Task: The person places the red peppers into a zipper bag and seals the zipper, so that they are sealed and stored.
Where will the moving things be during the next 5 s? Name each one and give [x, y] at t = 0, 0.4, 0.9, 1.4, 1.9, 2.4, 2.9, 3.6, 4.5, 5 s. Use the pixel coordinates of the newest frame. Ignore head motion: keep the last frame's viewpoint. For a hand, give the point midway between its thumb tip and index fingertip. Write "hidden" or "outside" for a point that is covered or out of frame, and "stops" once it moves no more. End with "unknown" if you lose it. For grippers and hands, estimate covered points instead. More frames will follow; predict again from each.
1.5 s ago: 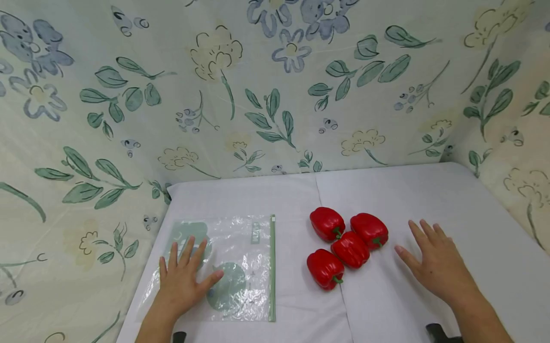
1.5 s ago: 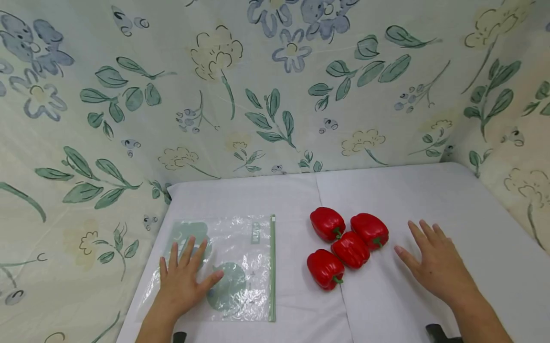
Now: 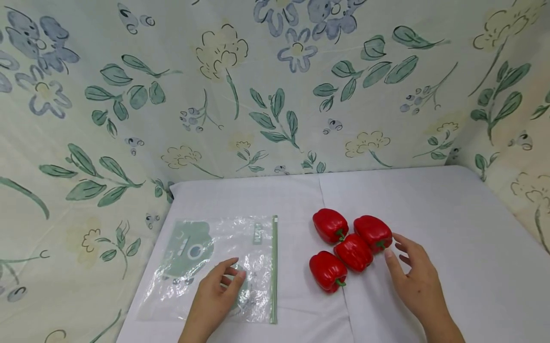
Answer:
red bell pepper: [327, 271] [327, 271] [327, 271] [327, 271] [327, 271] [325, 270] [320, 273] [318, 272] [317, 273] [313, 271]
left hand: [246, 266] [265, 275] [278, 277] [281, 285] [283, 293] [276, 293] [269, 285] [262, 278] [256, 276] [255, 273]
right hand: [395, 243] [385, 250] [362, 259] [349, 267] [346, 271] [343, 273] [336, 277] [323, 275] [320, 277] [318, 271]

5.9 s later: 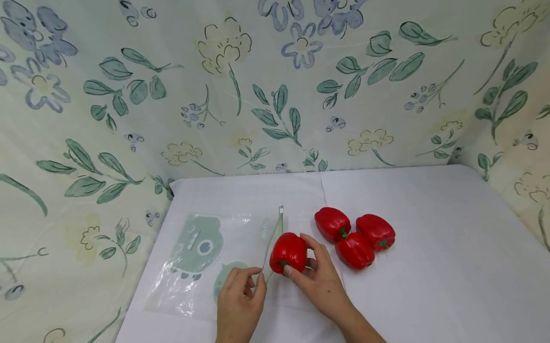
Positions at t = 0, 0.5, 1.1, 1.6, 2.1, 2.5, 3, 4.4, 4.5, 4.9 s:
red bell pepper: [289, 254] [281, 260] [262, 263] stops
red bell pepper: [355, 251] [355, 251] [355, 251] [355, 251] [355, 251] [355, 251] [354, 251] [347, 256] stops
right hand: [297, 253] [289, 257] [284, 258] [315, 252] [351, 244] [369, 247] [369, 251] [361, 251] [360, 251] [357, 252]

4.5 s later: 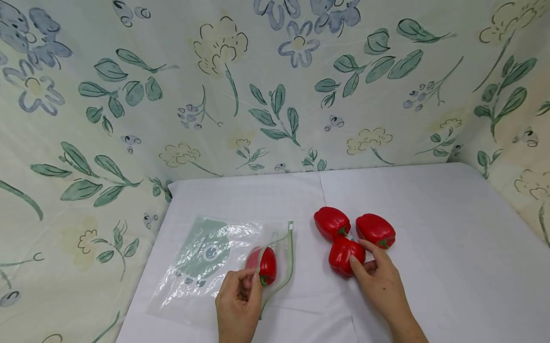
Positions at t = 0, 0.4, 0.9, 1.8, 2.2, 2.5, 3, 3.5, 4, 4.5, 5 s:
red bell pepper: [346, 256] [345, 257] [344, 258] [343, 260] [342, 260] [341, 261] [339, 266] [324, 268] [298, 270] [291, 269] [290, 271]
right hand: [359, 251] [356, 252] [355, 253] [353, 256] [351, 256] [350, 256] [345, 260] [330, 264] [304, 267] [295, 268] [293, 269]

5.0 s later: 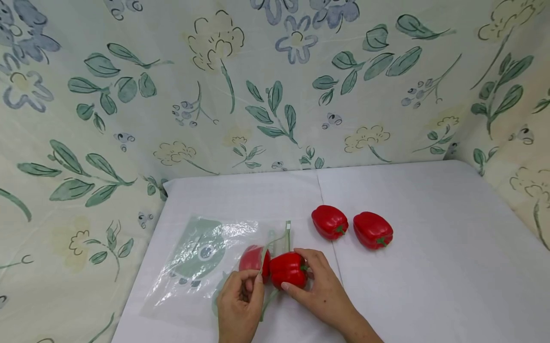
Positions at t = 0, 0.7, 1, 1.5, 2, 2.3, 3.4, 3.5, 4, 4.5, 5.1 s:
red bell pepper: [254, 262] [253, 262] [253, 261] [249, 260] [235, 260] [227, 259] stops
red bell pepper: [288, 271] [285, 273] [285, 273] [282, 268] [268, 264] [260, 257] stops
left hand: [263, 278] [267, 278] [267, 277] [273, 278] [277, 280] [279, 283] [275, 287] stops
right hand: [291, 268] [290, 271] [290, 270] [287, 266] [281, 264] [274, 267] [375, 236] [383, 233] [397, 230] [383, 235] [388, 235]

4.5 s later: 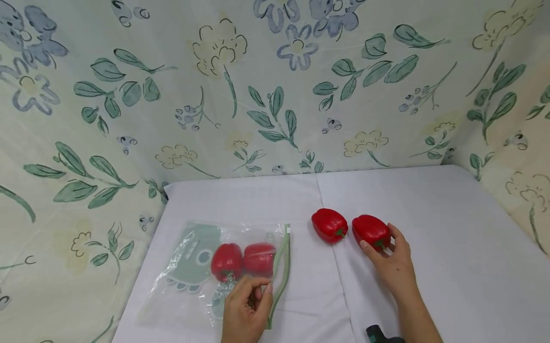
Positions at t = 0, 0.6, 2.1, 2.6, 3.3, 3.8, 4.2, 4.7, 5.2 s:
red bell pepper: [260, 257] [260, 257] [260, 257] [260, 257] [260, 257] [256, 250] [254, 245] stops
red bell pepper: [371, 232] [373, 234] [360, 227] [349, 233] [287, 281] [269, 273] [260, 271] [250, 272] [249, 274]
right hand: [382, 237] [387, 237] [374, 232] [362, 237] [297, 278] [282, 278] [277, 283] [273, 284] [287, 278]

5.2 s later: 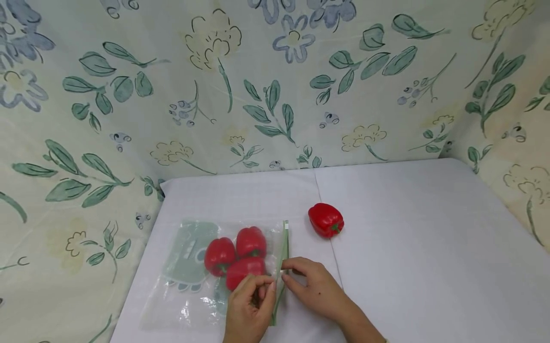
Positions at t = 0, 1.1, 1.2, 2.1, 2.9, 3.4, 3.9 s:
red bell pepper: [326, 220] [326, 220] [326, 220] [325, 220] [329, 225] [327, 238] [307, 259]
right hand: [285, 276] [366, 226] [363, 226] [337, 225] [342, 227] [339, 241] [318, 261]

